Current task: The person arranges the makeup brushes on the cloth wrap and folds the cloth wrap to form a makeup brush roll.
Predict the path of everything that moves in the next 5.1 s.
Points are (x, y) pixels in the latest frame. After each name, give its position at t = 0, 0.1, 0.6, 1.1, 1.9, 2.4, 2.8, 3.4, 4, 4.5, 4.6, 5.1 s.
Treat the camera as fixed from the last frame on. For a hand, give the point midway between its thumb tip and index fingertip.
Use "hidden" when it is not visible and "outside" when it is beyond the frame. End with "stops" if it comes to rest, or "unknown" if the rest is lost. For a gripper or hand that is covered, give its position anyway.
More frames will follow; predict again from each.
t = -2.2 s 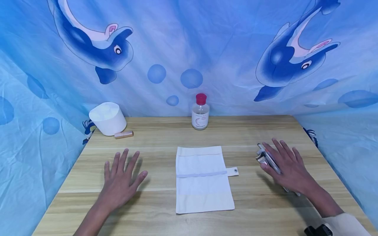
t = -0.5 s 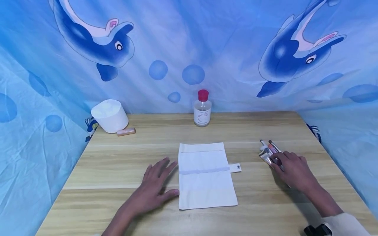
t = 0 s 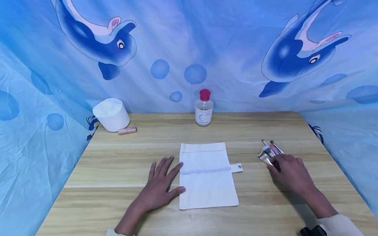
short silver makeup brush: (270, 165) (270, 164) (269, 164) (263, 157) (245, 147) (225, 145) (211, 145) (193, 149) (189, 153) (186, 165) stops
right hand: (269, 166) (269, 166) (269, 166) (263, 160) (241, 144) (220, 140) (208, 141) (191, 147) (185, 152) (182, 161) (182, 163) (180, 156)

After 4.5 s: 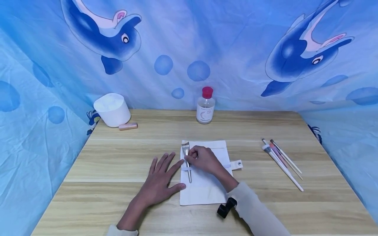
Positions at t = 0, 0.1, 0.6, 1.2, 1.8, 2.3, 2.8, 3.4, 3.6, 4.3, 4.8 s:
short silver makeup brush: (188, 162) (188, 163) (188, 165) (188, 173) (188, 173) (189, 171) (186, 162) (188, 166) (189, 171) stops
right hand: (183, 158) (183, 159) (182, 153) (185, 155) (180, 159) (181, 156) (180, 145) (180, 149) (180, 155) (187, 154) (225, 142)

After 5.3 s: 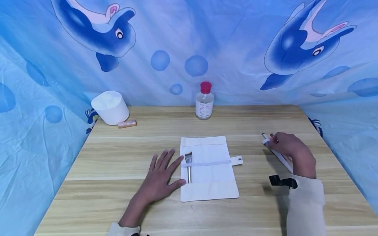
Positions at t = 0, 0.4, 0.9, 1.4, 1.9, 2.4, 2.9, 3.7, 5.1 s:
large white makeup brush: (283, 162) (283, 161) (277, 162) (273, 160) (262, 139) (244, 133) (220, 133) (204, 138) (197, 158)
right hand: (269, 146) (274, 150) (269, 154) (266, 149) (261, 126) (245, 120) (224, 122) (205, 127) (192, 136)

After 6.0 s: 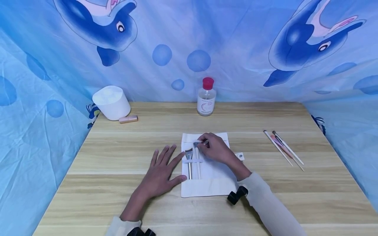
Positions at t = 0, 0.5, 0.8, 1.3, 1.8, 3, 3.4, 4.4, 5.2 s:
thin white makeup brush: (278, 147) (278, 147) (278, 147) (278, 147) (278, 147) (274, 146) (272, 147) (236, 139) (213, 138)
right hand: (195, 144) (198, 141) (205, 138) (237, 132) (264, 137) (269, 144) (267, 146) (233, 122) (211, 121)

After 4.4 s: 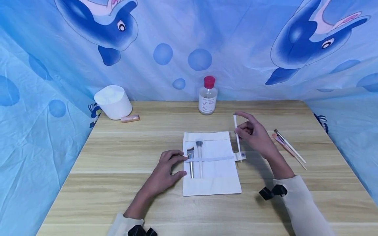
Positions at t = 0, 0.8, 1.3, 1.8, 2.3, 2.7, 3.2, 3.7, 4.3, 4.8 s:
thin white makeup brush: (237, 138) (215, 137) (207, 137) (208, 150) (209, 155) (209, 160) stops
right hand: (235, 121) (212, 120) (205, 123) (204, 133) (205, 140) (205, 147) (206, 152) (207, 148) (217, 144) (259, 137)

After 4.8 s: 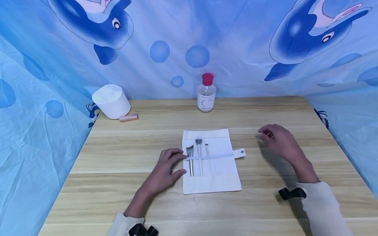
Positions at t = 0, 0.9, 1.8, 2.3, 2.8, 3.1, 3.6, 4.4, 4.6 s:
pink makeup brush: (282, 142) (281, 143) (253, 132) (228, 131) (215, 138) (214, 143) (215, 148) stops
right hand: (258, 134) (276, 141) (247, 127) (224, 123) (211, 131) (210, 137) (211, 143) stops

